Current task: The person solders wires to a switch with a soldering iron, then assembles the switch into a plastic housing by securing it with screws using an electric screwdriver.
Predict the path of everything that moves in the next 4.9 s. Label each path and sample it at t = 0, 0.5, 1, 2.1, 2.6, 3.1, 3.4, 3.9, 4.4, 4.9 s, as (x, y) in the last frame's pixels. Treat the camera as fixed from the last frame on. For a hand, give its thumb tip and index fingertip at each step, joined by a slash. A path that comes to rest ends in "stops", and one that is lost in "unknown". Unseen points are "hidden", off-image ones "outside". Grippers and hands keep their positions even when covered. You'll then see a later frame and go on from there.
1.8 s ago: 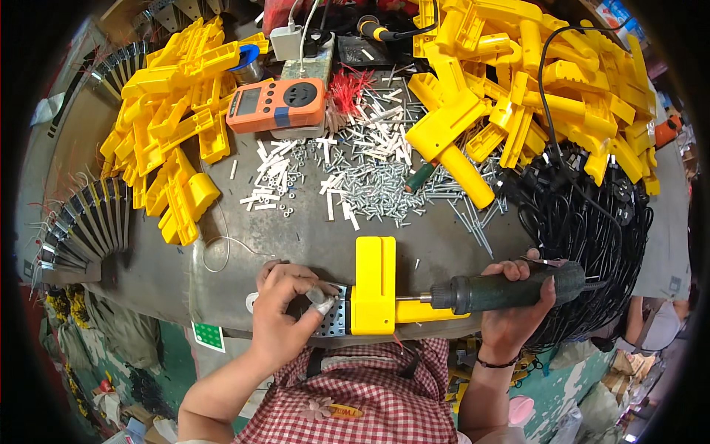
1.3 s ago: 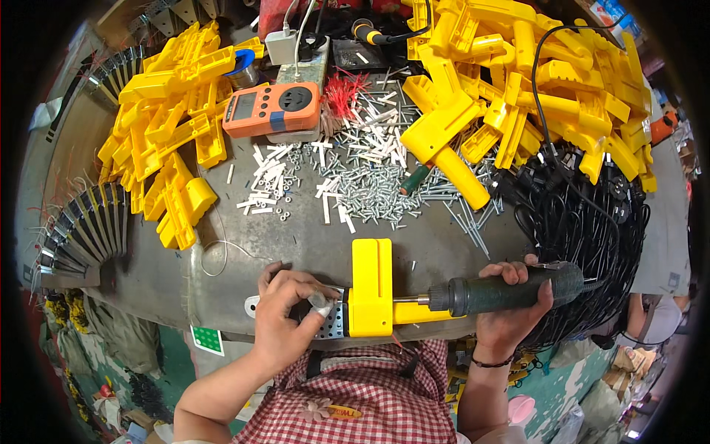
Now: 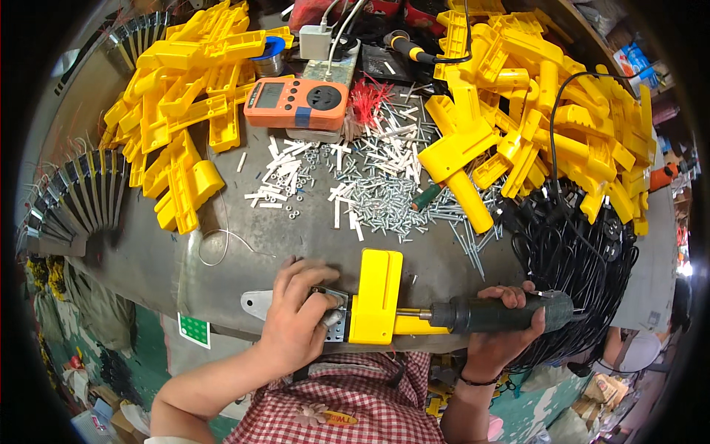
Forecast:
dark green electric screwdriver: (499, 314) (503, 315) (503, 329) (493, 331) (492, 333) (482, 334) (582, 323) (630, 258) stops
yellow housing with metal heating plate: (373, 315) (372, 312) (365, 301) (365, 300) (364, 303) (346, 297) (340, 290) (343, 311) (365, 329) (365, 329)
black power cord with plug: hidden hidden hidden hidden hidden hidden hidden hidden (615, 297) (648, 340)
left hand: (320, 313)/(332, 299) (326, 315)/(340, 301) (340, 316)/(332, 270) (316, 331)/(307, 328) (321, 330)/(322, 318) (314, 326)/(314, 316) (304, 319)/(303, 304) (278, 303)/(282, 285) (410, 308)/(427, 263) (537, 405)/(570, 348)
right hand: (542, 311)/(534, 286) (545, 313)/(536, 288) (542, 327)/(533, 298) (532, 326)/(524, 302) (533, 330)/(523, 307) (516, 328)/(506, 306) (603, 318)/(587, 289) (570, 279)/(588, 270) (627, 263)/(627, 258) unknown

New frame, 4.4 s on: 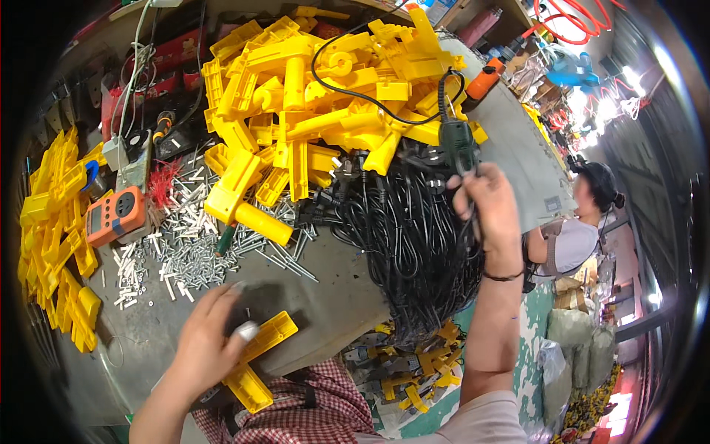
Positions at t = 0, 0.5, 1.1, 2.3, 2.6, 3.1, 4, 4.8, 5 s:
black power cord with plug: (475, 216) (515, 241) (384, 253) (337, 258) (320, 267) (322, 262) (327, 271) stops
small white insulating sleeve: hidden hidden hidden (185, 338) (201, 330) (228, 315) (244, 351) (241, 347) (236, 344)
small white insulating sleeve: hidden hidden hidden hidden hidden hidden (187, 322) (196, 329) (204, 329)
left hand: (250, 337)/(242, 295) (431, 368)/(431, 298) (187, 307)/(191, 294) (195, 341)/(182, 331) (216, 355)/(208, 343) (216, 325)/(211, 312) (196, 327)/(190, 315) (205, 338)/(191, 324) (217, 338)/(209, 329)
right hand: (466, 178)/(465, 173) (543, 131)/(516, 91) (273, 310)/(270, 308) (224, 342)/(221, 330) (228, 341)/(228, 332) (249, 306)/(241, 285) (246, 320)/(245, 327) (242, 329)/(248, 333) (230, 324)/(229, 321)

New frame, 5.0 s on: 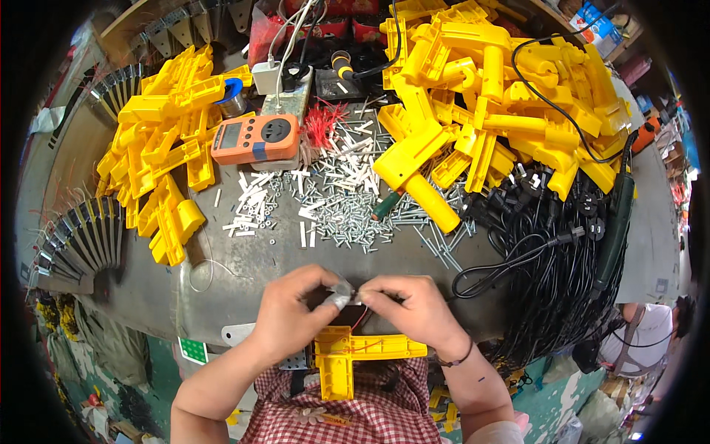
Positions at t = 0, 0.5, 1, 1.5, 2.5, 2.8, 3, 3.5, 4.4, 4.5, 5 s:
black power cord with plug: (486, 275) (485, 275) (482, 271) (478, 268) (479, 266) (483, 267) (484, 269) (480, 272) (473, 266) (476, 267) (464, 267)
small white insulating sleeve: (360, 316) (352, 306) (344, 296) (341, 290) hidden hidden hidden hidden hidden hidden hidden
small white insulating sleeve: (334, 291) (350, 293) (342, 290) (363, 283) (349, 301) hidden hidden hidden hidden hidden hidden
small indicator light with red wires: hidden hidden hidden hidden hidden hidden hidden hidden (358, 247) (367, 253) (342, 292)
left hand: (340, 303)/(336, 291) (316, 308)/(322, 278) (328, 309)/(318, 277) (338, 298)/(333, 281) (318, 302)/(328, 288) (264, 302)/(275, 288) (268, 260)/(287, 247) (333, 133)/(338, 126) (333, 263)/(331, 245) (337, 266)/(336, 250) (326, 310)/(326, 291)
right hand: (366, 295)/(361, 291) (365, 304)/(351, 280) (348, 305)/(350, 292) (367, 301)/(364, 280) (345, 305)/(341, 283) (365, 297)/(363, 285) (372, 262)/(368, 263) (364, 272)/(360, 270) (349, 259)/(348, 250) (355, 263)/(359, 257) (357, 295)/(352, 279)

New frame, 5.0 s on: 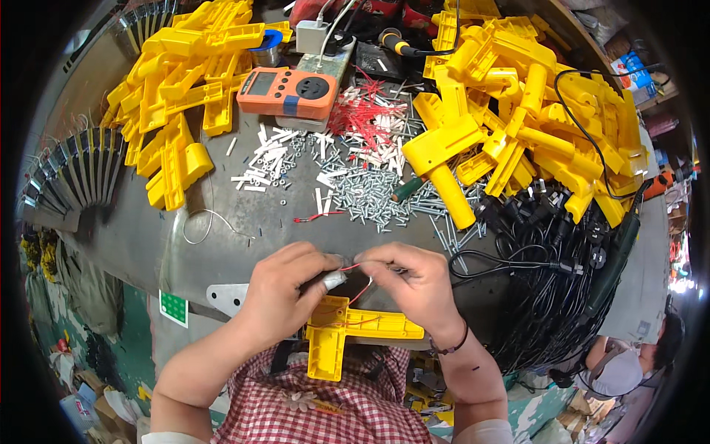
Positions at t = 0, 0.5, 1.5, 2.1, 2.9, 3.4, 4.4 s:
black power cord with plug: (477, 263) (485, 261) (484, 264) (487, 263) (484, 263) (475, 263) (469, 249)
small indicator light with red wires: (348, 268) (354, 281) (356, 295) (380, 292) (346, 270) hidden hidden
left hand: (327, 284)/(332, 264) (325, 300)/(331, 285) (355, 305)/(356, 289) (361, 301)/(359, 287) (323, 283)/(323, 264) (322, 275)/(323, 255) (315, 281)/(324, 242)
right hand: (363, 274)/(361, 255) (369, 292)/(371, 280) (386, 300)/(377, 272) (385, 296)/(388, 282) (369, 266)/(371, 264) (363, 267)/(366, 254) (354, 269)/(352, 254)

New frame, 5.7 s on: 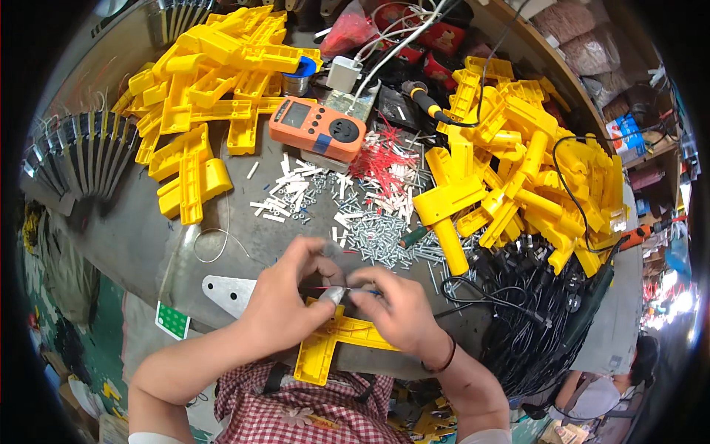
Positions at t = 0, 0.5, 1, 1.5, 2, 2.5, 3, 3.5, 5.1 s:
small indicator light with red wires: (322, 289) (319, 284) (323, 277) (326, 271) (338, 273) stops
left hand: (330, 299)/(321, 249) (278, 307)/(285, 259) (310, 275)/(318, 262) (301, 292)/(307, 274) (320, 319)/(329, 305) (325, 330)/(336, 314) (326, 326)/(326, 315) (327, 309)/(329, 292) (329, 311)/(342, 283)
right hand: (351, 298)/(353, 283) (357, 291)/(360, 285) (354, 318)/(349, 305) (339, 280)/(344, 272) (356, 337)/(365, 326) (363, 330)/(366, 321) (361, 287)/(369, 271) (368, 298)/(368, 286) (357, 302)/(356, 291)

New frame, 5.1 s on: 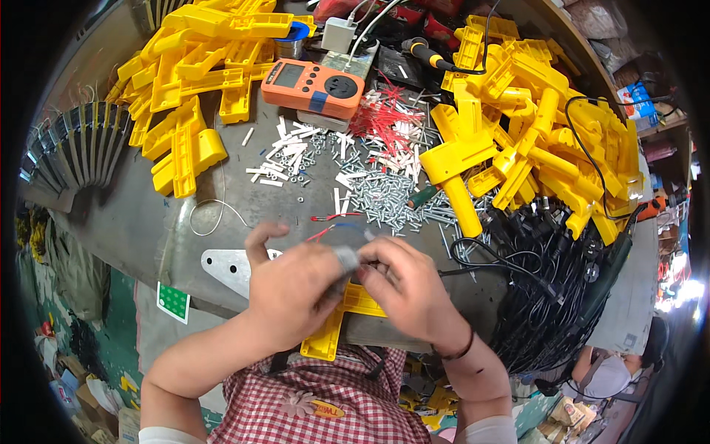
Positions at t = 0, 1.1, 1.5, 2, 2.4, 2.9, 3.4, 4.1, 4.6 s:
yellow and black soldering iron: (433, 59) (433, 59) (433, 59) (487, 160) (428, 161) (425, 157) (440, 163) (444, 214) (430, 218)
small indicator light with red wires: (319, 234) (324, 240) (326, 293) (326, 293) (326, 293) (326, 293) (326, 293) hidden hidden
thin looped solder wire: (219, 209) (269, 219) (295, 224) (295, 218) (265, 198) (268, 198) (260, 203) (268, 220) (271, 223)
left hand: (332, 281)/(344, 248) (261, 242)/(270, 220) (271, 241)/(277, 222) (304, 273)/(311, 255) (308, 283)/(318, 265) (313, 286)/(320, 265) (297, 290)/(300, 272) (327, 328)/(325, 310) (327, 334)/(326, 318)
right hand: (362, 270)/(361, 257) (373, 273)/(376, 263) (408, 74)/(425, 62) (526, 112)/(497, 115) (449, 103)/(432, 117) (450, 96)/(433, 107) (469, 104)/(452, 118) (469, 161)/(447, 164) (455, 160)/(437, 161)

